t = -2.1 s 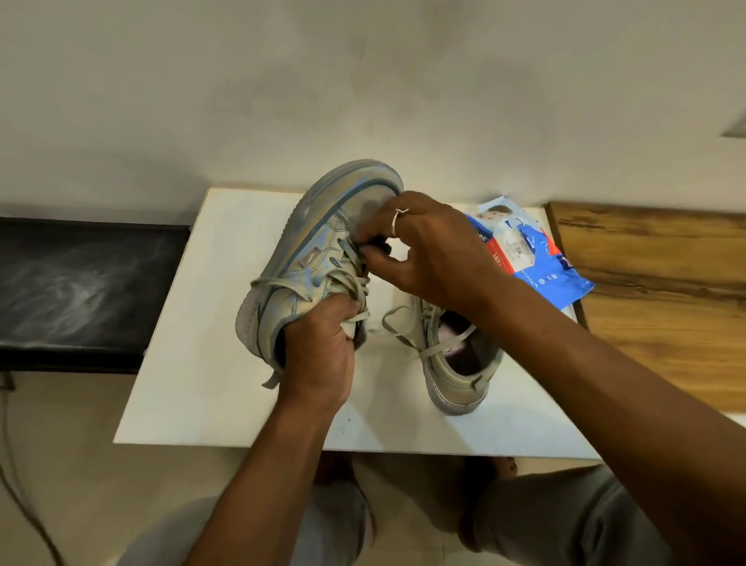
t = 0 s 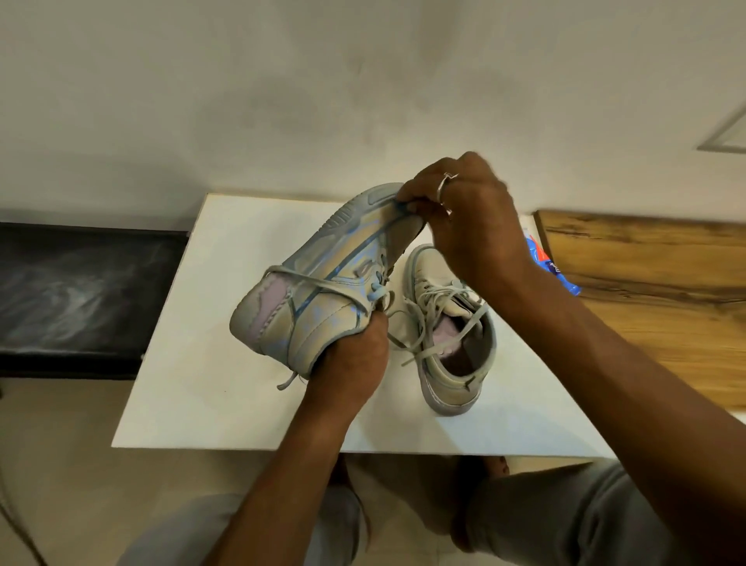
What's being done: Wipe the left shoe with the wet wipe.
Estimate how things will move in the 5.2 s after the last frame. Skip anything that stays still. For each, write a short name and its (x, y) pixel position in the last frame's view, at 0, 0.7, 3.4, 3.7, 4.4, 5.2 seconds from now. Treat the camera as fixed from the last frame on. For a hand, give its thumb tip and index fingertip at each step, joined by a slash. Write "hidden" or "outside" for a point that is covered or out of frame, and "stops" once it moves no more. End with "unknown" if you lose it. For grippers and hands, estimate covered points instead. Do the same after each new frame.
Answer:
grey sneaker with pink and blue accents: (329, 278) (320, 286) hidden hidden hidden (326, 334)
small blue wipe wad: (403, 208) (366, 247) (314, 298) (328, 290) (309, 298) (314, 293)
left hand: (377, 338)/(388, 345) (364, 333)/(359, 343) unknown
right hand: (418, 199)/(401, 190) (384, 240)/(366, 235) (324, 292)/(311, 289) (334, 284)/(324, 280) (317, 292)/(304, 288) (316, 289)/(315, 291)

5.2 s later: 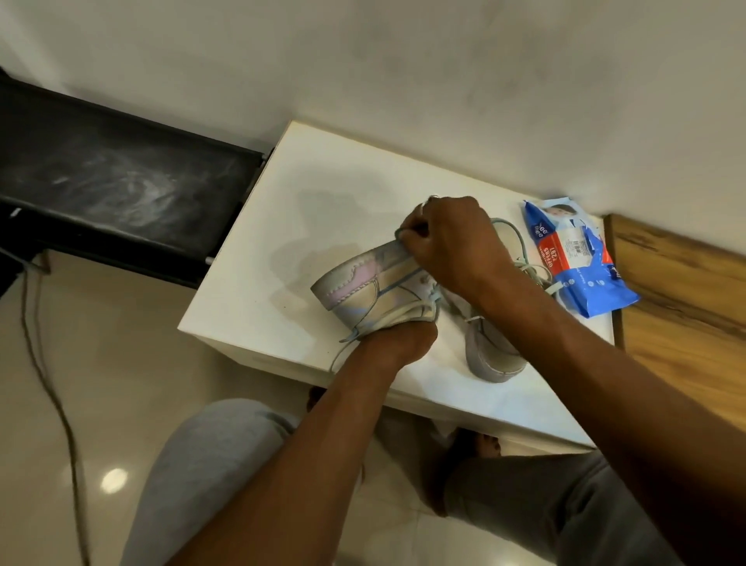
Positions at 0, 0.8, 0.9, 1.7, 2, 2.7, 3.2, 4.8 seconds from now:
small blue wipe wad: (399, 233) (396, 235) (396, 236) (394, 243) (413, 261) (394, 289) (405, 292) (390, 277)
right hand: (403, 229)/(398, 231) (401, 229)/(393, 235) (380, 248)/(372, 252) (408, 236)/(396, 237) (428, 259)/(410, 252) (411, 286)/(394, 283) (413, 287)/(394, 282) (407, 273)/(391, 271)

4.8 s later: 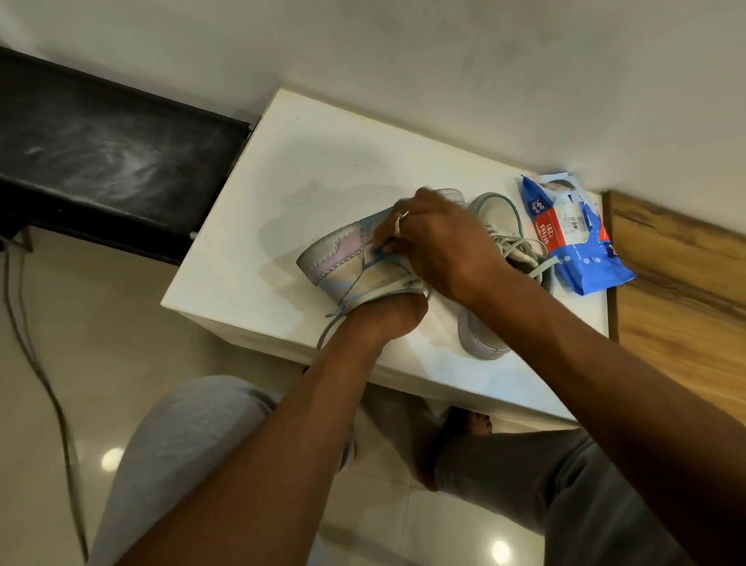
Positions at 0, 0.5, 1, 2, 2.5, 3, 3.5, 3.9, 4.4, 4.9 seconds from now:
grey sneaker with pink and blue accents: hidden hidden (371, 246) (369, 239) (369, 237) (368, 228) (365, 224) (368, 222) (372, 217) (376, 210)
small blue wipe wad: (380, 251) (414, 226) (403, 240) (395, 243) (404, 229) (402, 225) (406, 215) (408, 213) (424, 202) (438, 199)
right hand: (397, 246)/(380, 244) (422, 221)/(410, 220) (410, 237)/(395, 231) (402, 240)/(387, 232) (414, 223)/(394, 217) (413, 219)/(401, 212) (412, 207)/(396, 202) (418, 204)/(402, 201) (434, 195)/(424, 190) (449, 191)/(436, 186)

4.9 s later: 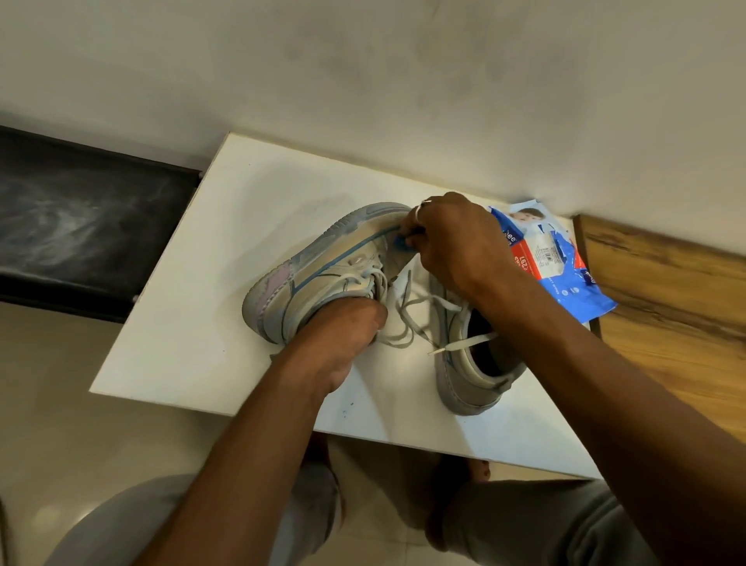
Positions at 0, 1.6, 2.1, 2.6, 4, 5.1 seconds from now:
grey sneaker with pink and blue accents: (331, 266) (336, 294) (325, 296) (316, 294) (324, 296) (314, 298)
small blue wipe wad: (402, 243) (357, 294) (335, 329) (317, 336) (334, 308) (314, 309)
left hand: (391, 321)/(393, 315) (378, 345)/(371, 355) (361, 328)/(346, 338) (391, 341)/(351, 324) (378, 330)/(374, 316) (386, 339)/(370, 314)
right hand: (413, 235)/(398, 230) (365, 285)/(344, 281) (348, 320)/(325, 319) (334, 323)/(317, 321) (345, 304)/(325, 298) (327, 302)/(311, 301)

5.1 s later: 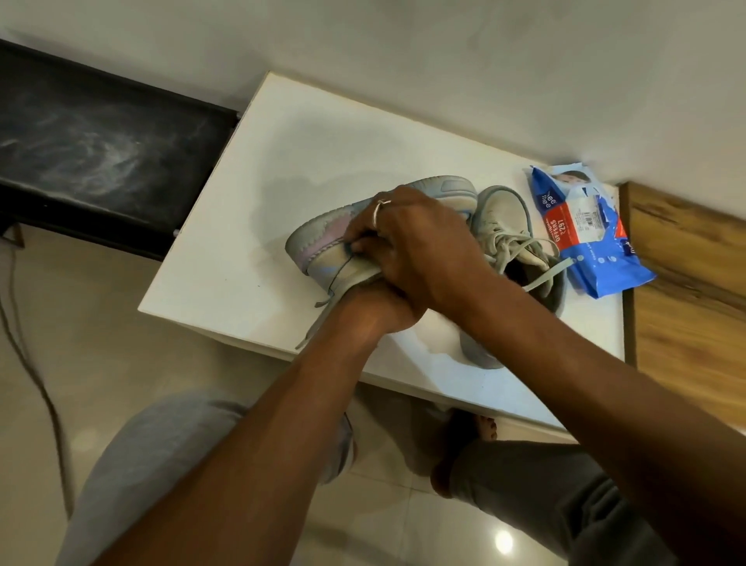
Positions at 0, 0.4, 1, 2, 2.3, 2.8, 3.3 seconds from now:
grey sneaker with pink and blue accents: (347, 243) (366, 239) (374, 222) (379, 224) (379, 221) (385, 203) (372, 218)
small blue wipe wad: (351, 249) (390, 227) (444, 194) (421, 186) (425, 180) (456, 175) (407, 186)
left hand: (416, 287)/(400, 264) (412, 273)/(415, 259) (409, 279)/(411, 297) (424, 271)/(431, 276) (428, 268)/(434, 270) (406, 242)/(422, 212) (374, 233)/(384, 209)
right hand: (364, 242)/(348, 240) (402, 220)/(388, 215) (460, 182)/(447, 177) (429, 179)/(419, 173) (434, 174)/(423, 171) (466, 168)/(459, 166) (413, 185)/(409, 182)

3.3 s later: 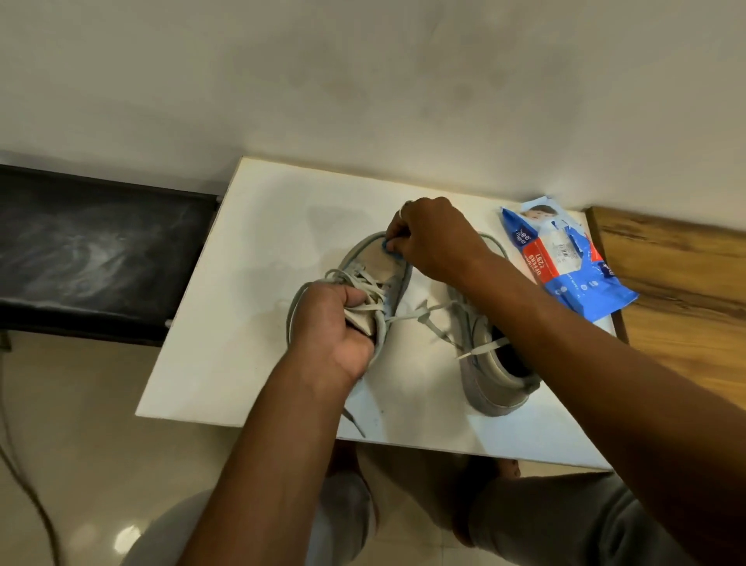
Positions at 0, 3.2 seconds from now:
grey sneaker with pink and blue accents: (359, 286) (331, 297)
small blue wipe wad: (388, 247) (334, 284)
left hand: (363, 302)/(369, 274) (393, 335)/(394, 324)
right hand: (394, 246)/(389, 244) (344, 277)/(334, 273)

